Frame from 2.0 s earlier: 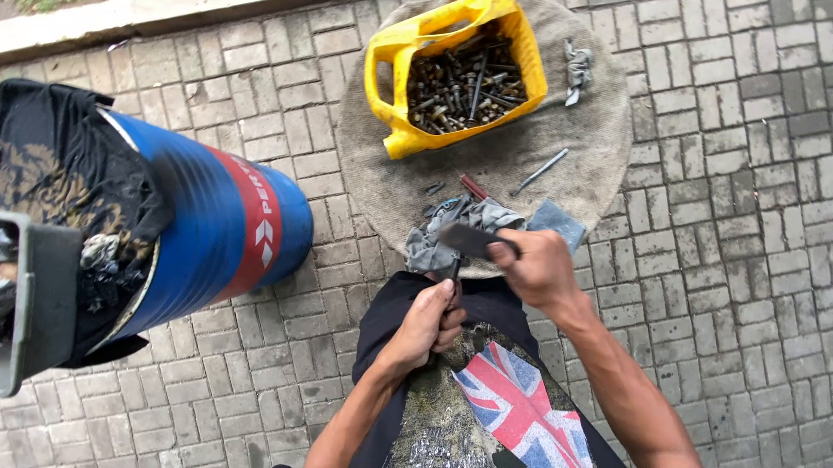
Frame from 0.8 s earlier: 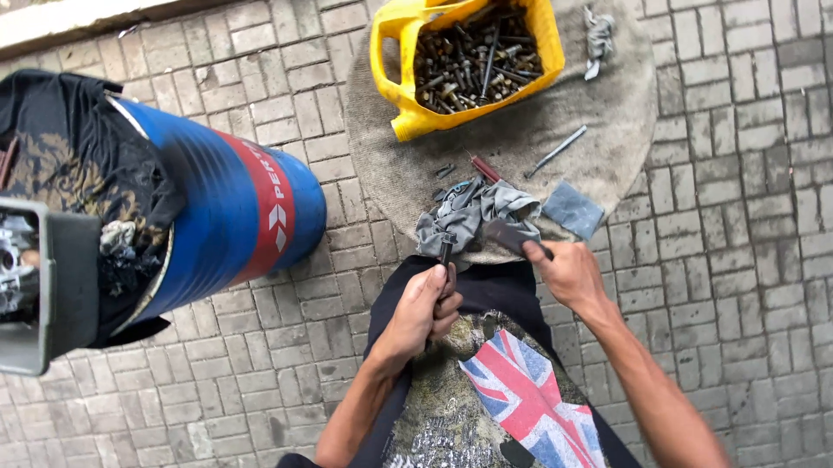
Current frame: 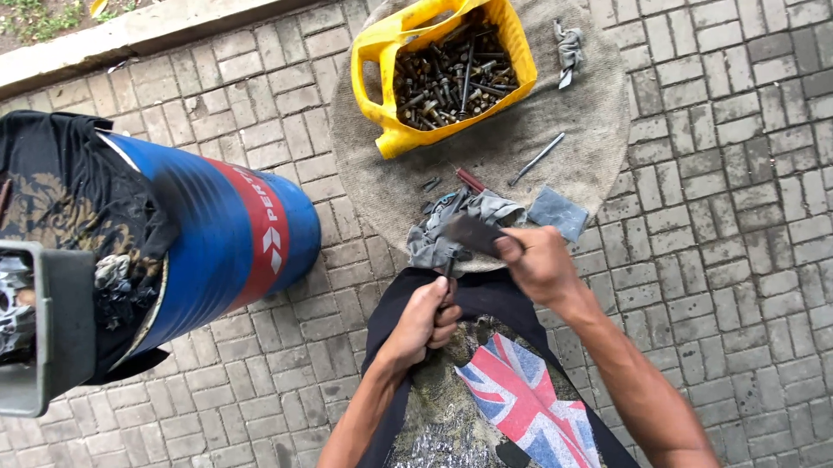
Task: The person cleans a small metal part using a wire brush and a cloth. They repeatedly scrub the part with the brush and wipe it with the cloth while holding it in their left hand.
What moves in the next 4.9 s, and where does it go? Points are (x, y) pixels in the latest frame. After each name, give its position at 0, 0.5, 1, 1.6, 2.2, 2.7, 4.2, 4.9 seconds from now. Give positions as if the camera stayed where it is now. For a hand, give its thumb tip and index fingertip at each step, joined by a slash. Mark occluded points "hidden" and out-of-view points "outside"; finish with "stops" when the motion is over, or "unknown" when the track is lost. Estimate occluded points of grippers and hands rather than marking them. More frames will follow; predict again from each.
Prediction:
wooden wire brush: (479, 237) (495, 240) (490, 254) (489, 257) (487, 263) (476, 251) (508, 245) (484, 245)
dark metal rod part: (446, 277) (437, 274) (428, 273) (428, 274) (433, 290) (435, 276) (438, 279) (445, 278)
left hand: (443, 277)/(435, 304) (434, 272)/(428, 302) (424, 270)/(421, 301) (423, 270)/(419, 302) (435, 283)/(428, 311) (437, 273)/(427, 304) stops
right hand: (492, 240)/(515, 268) (507, 242)/(532, 272) (510, 259)/(526, 287) (499, 268)/(531, 286) (487, 276)/(524, 284) (472, 268)/(507, 271) (506, 262)/(535, 281) (476, 261)/(513, 274)

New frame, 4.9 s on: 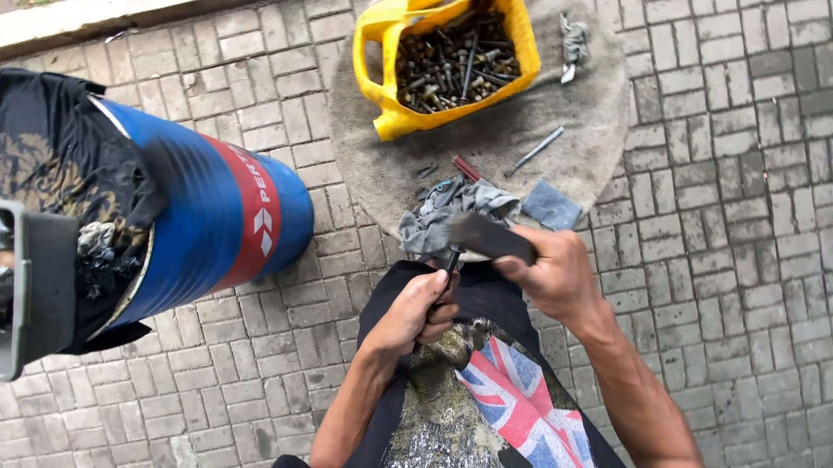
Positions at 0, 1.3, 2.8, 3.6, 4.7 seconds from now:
wooden wire brush: (492, 239) (497, 241) (486, 262) (509, 244) (489, 238)
dark metal rod part: (449, 270) (454, 270) (455, 285) (434, 260) (434, 260)
left hand: (444, 269)/(431, 299) (449, 269)/(443, 301) (454, 281)/(439, 307) (430, 252)/(422, 287) (430, 253)/(422, 284)
right hand: (483, 255)/(519, 271) (485, 257)/(516, 264) (481, 272)/(513, 284) (514, 254)/(541, 282) (512, 229)/(533, 274)

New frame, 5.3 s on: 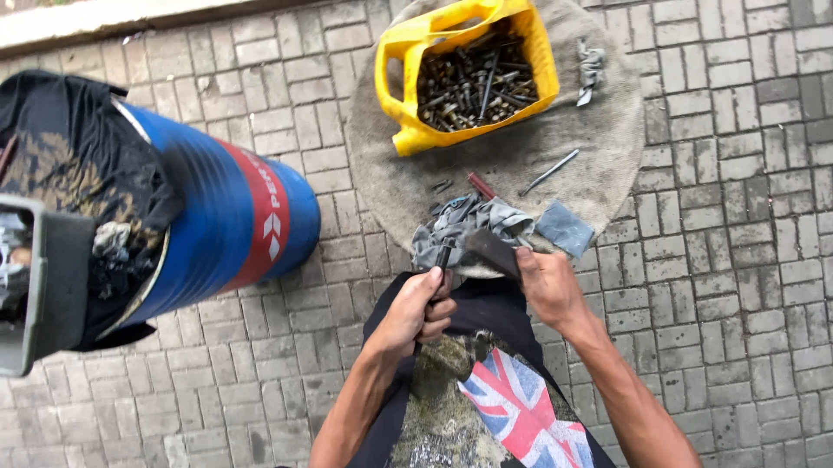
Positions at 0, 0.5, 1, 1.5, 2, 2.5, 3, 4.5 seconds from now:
wooden wire brush: (496, 252) (480, 242) (477, 240) (511, 235) (506, 249) (493, 242) (467, 244) (504, 252)
dark metal rod part: (441, 268) (455, 274) (459, 276) (452, 270) (452, 275) (450, 263) (458, 271) (443, 274)
left hand: (436, 265)/(428, 297) (451, 263)/(442, 292) (454, 270)/(445, 300) (446, 268)/(438, 298) (448, 271)/(439, 304) (448, 259)/(439, 287) (452, 258)/(443, 287) (438, 266)/(430, 301)
right hand: (524, 249)/(531, 292) (507, 237)/(521, 270) (509, 233)/(521, 270) (546, 226)/(542, 275) (527, 251)/(536, 289) (513, 240)/(532, 272) (484, 241)/(502, 265) (525, 254)/(531, 285)

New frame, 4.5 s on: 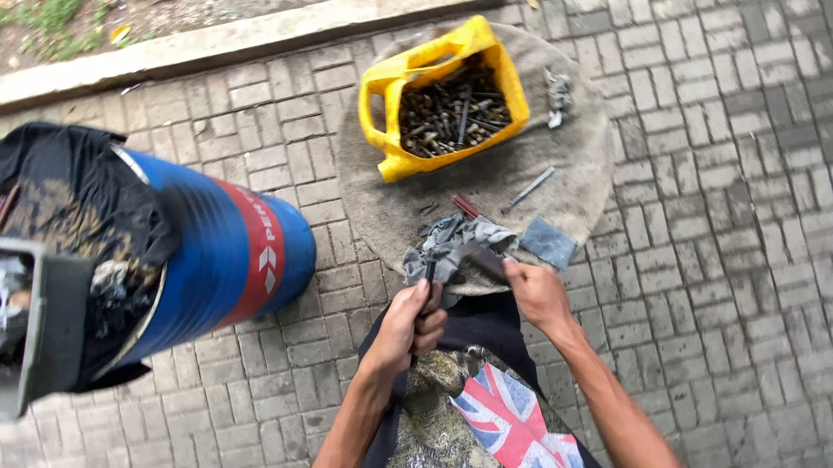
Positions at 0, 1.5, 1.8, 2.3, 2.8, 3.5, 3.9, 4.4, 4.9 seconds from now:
wooden wire brush: (489, 261) (477, 254) (492, 267) (476, 263) (474, 272) (464, 263) (490, 250) (488, 280) (462, 261)
dark metal rod part: (428, 283) (450, 288) (415, 286) (439, 287) (450, 292) (447, 293) (444, 291) (439, 304) (434, 284)
left hand: (423, 275)/(418, 310) (448, 281)/(437, 313) (413, 273)/(406, 310) (435, 274)/(427, 304) (446, 280)/(438, 308) (443, 290)/(434, 318) (439, 286)/(431, 316) (441, 291)/(432, 319) (432, 271)/(421, 302)
right hand: (509, 262)/(518, 292) (492, 256)/(503, 286) (507, 271)/(514, 297) (484, 268)/(504, 293) (476, 278)/(501, 299) (474, 259)/(501, 290) (502, 253)/(518, 280) (495, 285)/(521, 294) (469, 256)/(496, 284)

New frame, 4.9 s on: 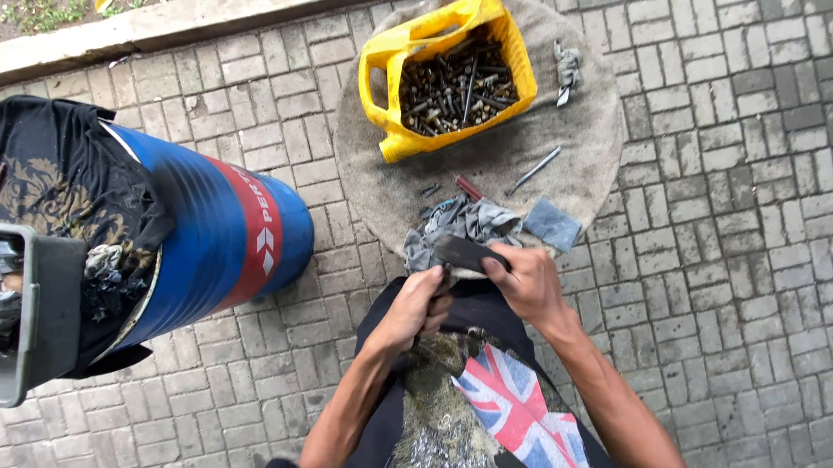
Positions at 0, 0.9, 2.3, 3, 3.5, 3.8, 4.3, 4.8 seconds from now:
wooden wire brush: (471, 255) (504, 232) (448, 241) (467, 236) (453, 241) (489, 235) (489, 245) (486, 246)
dark metal rod part: (441, 277) (443, 274) (442, 275) (425, 268) (444, 273) (431, 268) (433, 272) (447, 273)
left hand: (440, 263)/(427, 294) (436, 257)/(430, 288) (438, 261)/(428, 294) (421, 260)/(415, 291) (440, 263)/(430, 294) (426, 260)/(421, 295) (430, 264)/(423, 297) (444, 268)/(435, 298)
right hand: (479, 250)/(504, 279) (530, 228)/(534, 272) (462, 244)/(498, 262) (483, 229)/(508, 260) (464, 245)/(496, 259) (503, 234)/(526, 267) (501, 251)/(528, 270) (494, 250)/(511, 271)

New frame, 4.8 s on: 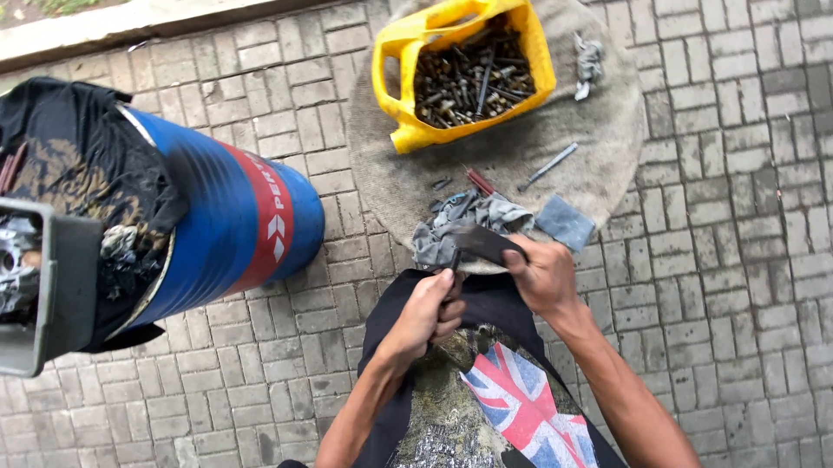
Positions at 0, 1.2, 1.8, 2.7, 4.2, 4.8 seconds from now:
dark metal rod part: (452, 274) (435, 270) (435, 269) (445, 273) (439, 279) (448, 288)
left hand: (448, 269)/(439, 300) (431, 262)/(425, 295) (430, 263)/(424, 298) (441, 267)/(431, 297) (430, 272)/(422, 300) (446, 281)/(435, 309)
right hand: (499, 250)/(517, 271) (489, 251)/(520, 268) (495, 244)/(513, 272) (503, 237)/(520, 267) (469, 273)/(459, 247) (467, 259)/(468, 261)

